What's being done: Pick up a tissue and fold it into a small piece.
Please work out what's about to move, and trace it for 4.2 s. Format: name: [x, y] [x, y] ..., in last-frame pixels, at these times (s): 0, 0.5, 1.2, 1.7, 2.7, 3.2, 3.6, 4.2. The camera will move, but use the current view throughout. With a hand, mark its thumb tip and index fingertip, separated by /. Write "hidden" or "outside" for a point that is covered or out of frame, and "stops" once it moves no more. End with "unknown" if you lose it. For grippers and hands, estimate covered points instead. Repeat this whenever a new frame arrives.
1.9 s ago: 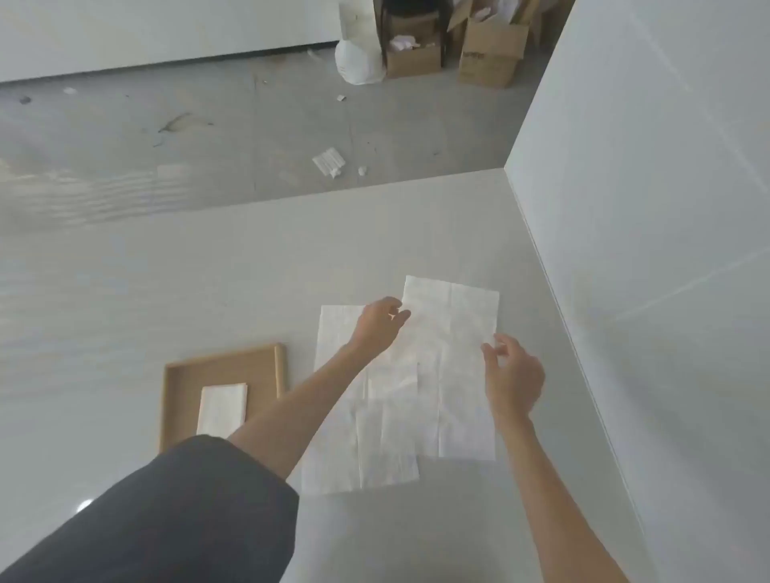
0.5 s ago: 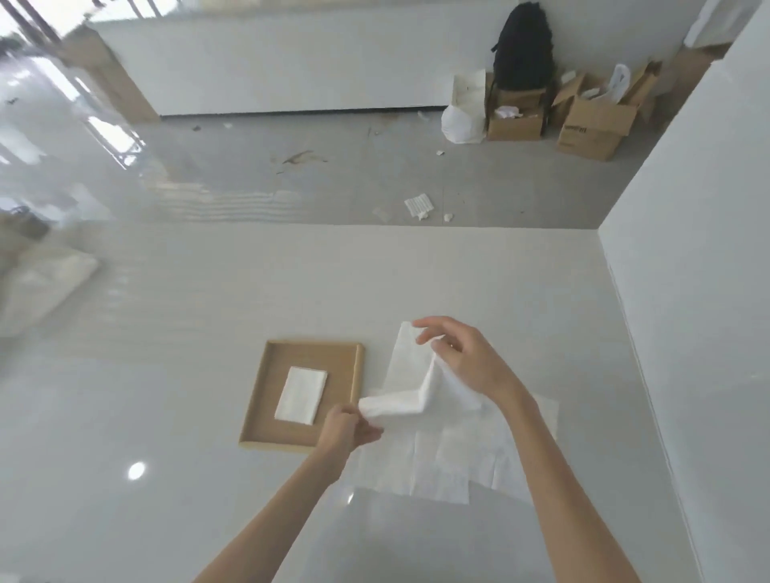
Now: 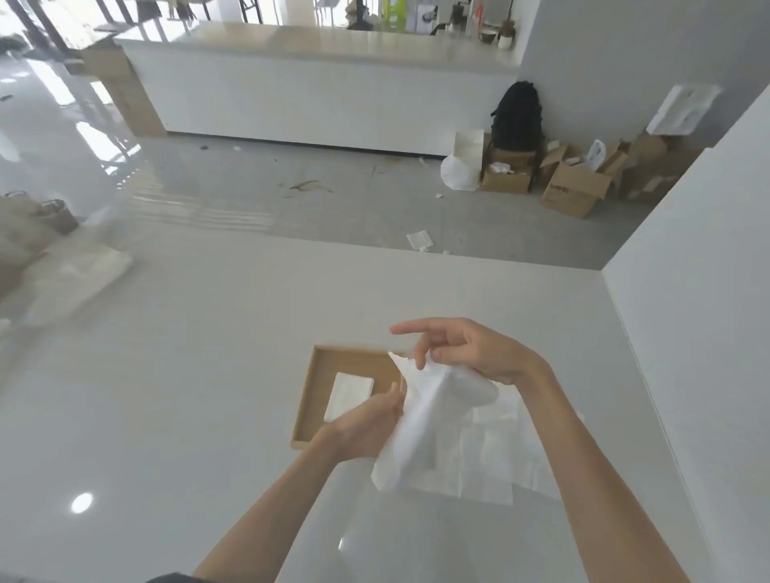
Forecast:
white paper tissue: [431, 409] [342, 408] [367, 378] [396, 336] [401, 329] [408, 318] stops
left hand: [415, 384]/[432, 403] [323, 376]/[346, 380] [326, 372]/[325, 347] [341, 336]/[345, 319] [336, 299]/[351, 297] [335, 292]/[351, 285] [334, 284]/[345, 276] [329, 283]/[343, 279]
right hand: [434, 353]/[397, 330] [417, 390]/[362, 400] [409, 374]/[406, 351] [439, 340]/[432, 318] [463, 316]/[455, 300] [478, 306]/[472, 297] [481, 301]/[473, 295] [489, 301]/[475, 300]

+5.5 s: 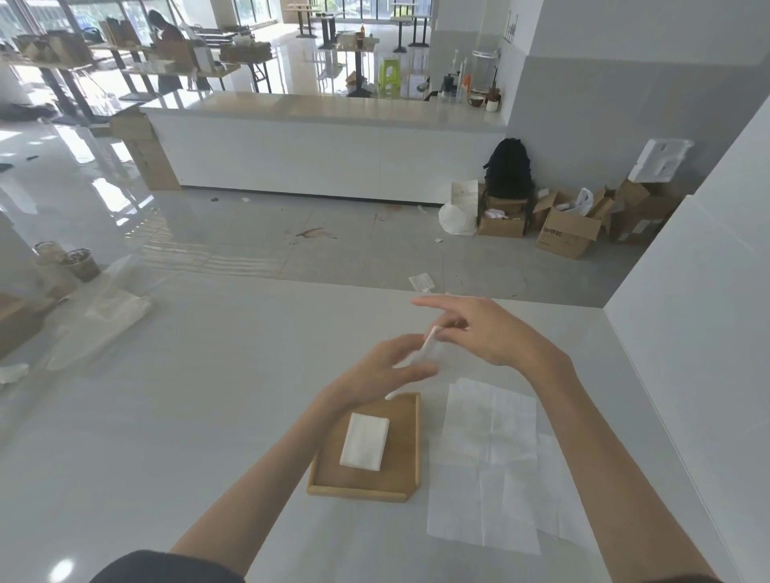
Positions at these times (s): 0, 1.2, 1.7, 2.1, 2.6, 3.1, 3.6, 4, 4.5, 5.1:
white paper tissue: [425, 352] [419, 348] [418, 349] [419, 342] [417, 327] [420, 328] [428, 321] [436, 306] [437, 284] [447, 275]
left hand: [435, 364]/[440, 349] [403, 332]/[410, 331] [403, 332]/[409, 328] [407, 328]/[410, 324] [397, 317]/[389, 294] [393, 312]/[395, 304] [394, 291]/[402, 289] [411, 319]/[422, 295] [406, 305]/[419, 274] [398, 280]/[412, 271]
right hand: [436, 331]/[410, 301] [452, 306]/[458, 288] [448, 311]/[446, 300] [457, 301]/[452, 295] [444, 308]/[460, 269] [442, 311]/[440, 300] [449, 302]/[457, 271] [458, 294]/[463, 264] [450, 310]/[449, 282] [481, 280]/[471, 266]

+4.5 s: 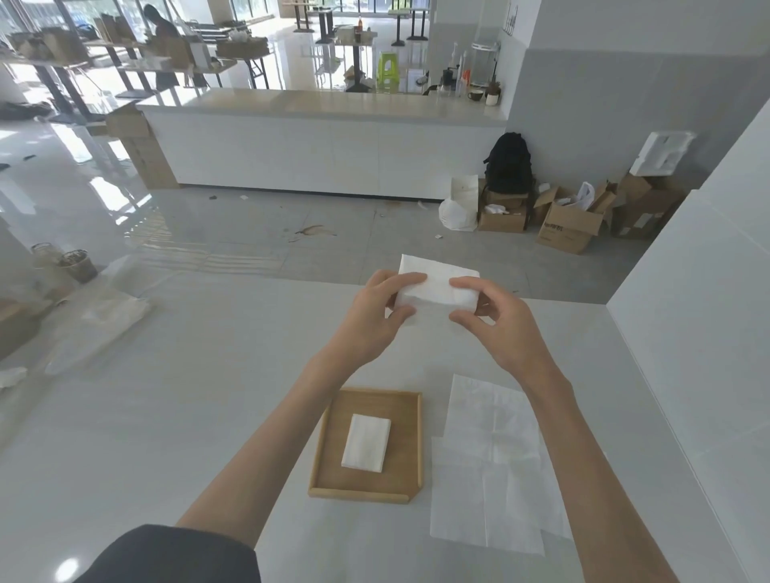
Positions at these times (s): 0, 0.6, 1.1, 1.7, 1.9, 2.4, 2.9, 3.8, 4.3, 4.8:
white paper tissue: [438, 285] [449, 276] [425, 309] [417, 319] [432, 312] [411, 337] [358, 353] [367, 438] stops
left hand: [407, 307]/[420, 275] [398, 282]/[412, 272] [401, 354]/[393, 324] [398, 293]/[406, 294] [415, 304]/[403, 255] [388, 371]/[402, 308] [345, 367]/[352, 325] [349, 449]/[353, 410] [350, 457]/[356, 419] [362, 454]/[356, 416]
right hand: [451, 312]/[451, 283] [483, 282]/[473, 267] [439, 287]/[443, 244] [433, 312]/[447, 257] [450, 312]/[455, 270] [422, 354]/[420, 313] [371, 363]/[373, 322] [382, 453]/[380, 425] [382, 457]/[382, 428] [389, 451]/[388, 420]

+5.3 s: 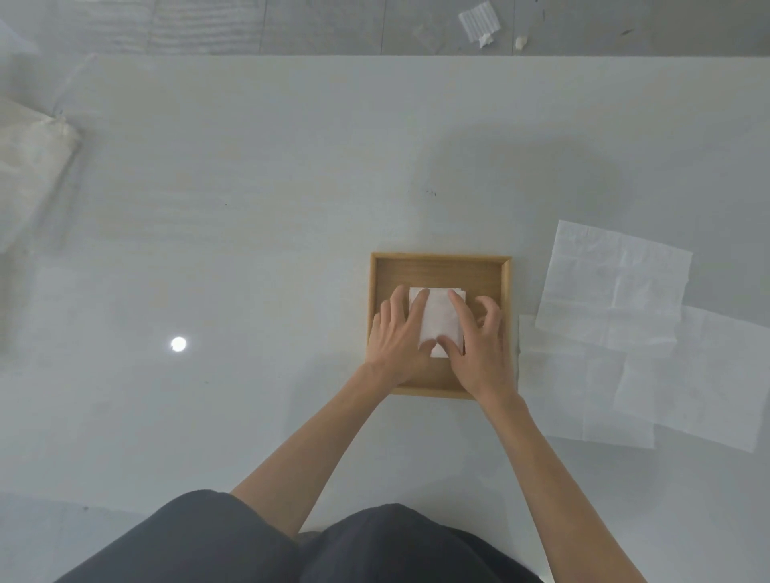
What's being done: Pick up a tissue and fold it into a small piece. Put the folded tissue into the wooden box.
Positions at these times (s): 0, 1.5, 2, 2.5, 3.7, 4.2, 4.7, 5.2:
white paper tissue: [616, 287] [589, 289] outside [565, 260] outside outside outside outside
left hand: [432, 343]/[420, 292] [623, 247]/[618, 225] outside/[765, 173] [496, 250]/[476, 258] [764, 355]/[760, 296] unknown
right hand: [443, 339]/[456, 295] [673, 300]/[677, 305] outside [688, 246]/[672, 212] outside unknown

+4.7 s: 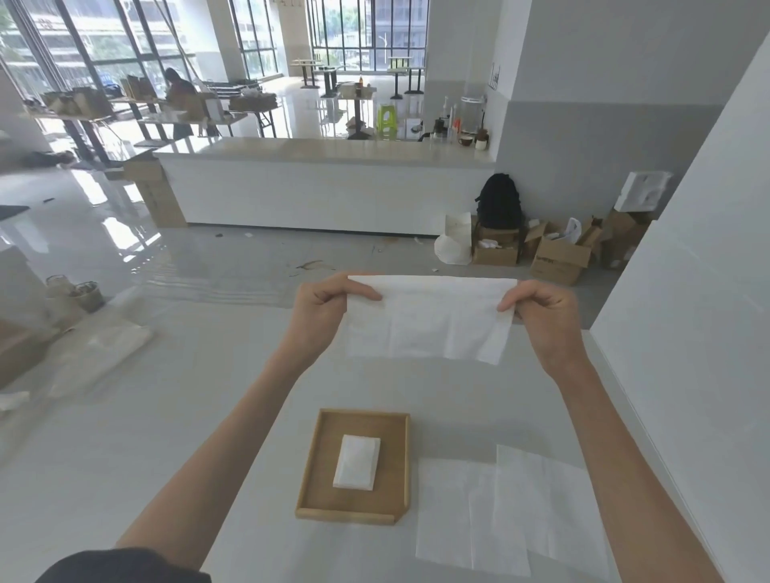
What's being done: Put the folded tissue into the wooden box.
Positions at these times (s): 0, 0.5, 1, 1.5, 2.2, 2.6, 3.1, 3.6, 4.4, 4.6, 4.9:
white paper tissue: [430, 317] [423, 305] [416, 315] [420, 346] [417, 336] [428, 325] [434, 339] [432, 316] stops
left hand: [352, 304]/[379, 300] [355, 291]/[372, 275] [342, 307]/[364, 299] [420, 326]/[426, 336] [394, 309]/[408, 311] [397, 307]/[405, 303] [393, 301]/[410, 297] [399, 294]/[406, 288] [397, 305]/[409, 293] [397, 303]/[411, 298] [391, 280]/[419, 300]
right hand: [510, 306]/[499, 308] [493, 276]/[497, 263] [475, 281]/[478, 258] [416, 282]/[399, 255] [447, 297]/[438, 302] [444, 307]/[443, 299] [465, 303]/[451, 294] [455, 281]/[453, 274] [452, 299]/[446, 286] [464, 305]/[442, 293] [472, 310]/[439, 297]

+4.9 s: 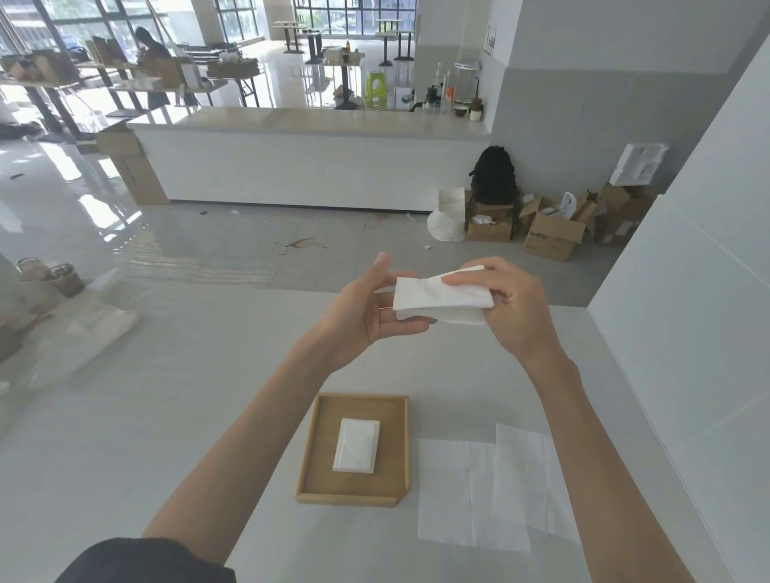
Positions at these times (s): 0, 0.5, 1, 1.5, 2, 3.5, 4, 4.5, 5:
white paper tissue: [442, 297] [432, 305] [416, 352] [417, 344] [383, 348] [356, 443] stops
left hand: [394, 263]/[424, 285] [400, 294]/[403, 286] [410, 328]/[416, 341] [401, 319]/[418, 341] [370, 342]/[382, 350] [341, 459]/[350, 420] [341, 464]/[348, 423] [342, 450]/[346, 425] [351, 452]/[354, 429]
right hand: [481, 294]/[447, 280] [462, 280]/[448, 285] [413, 308]/[408, 316] [438, 306]/[427, 314] [400, 334]/[394, 329] [368, 464]/[365, 432] [369, 465]/[367, 431] [371, 445]/[367, 431] [371, 447]/[375, 421]

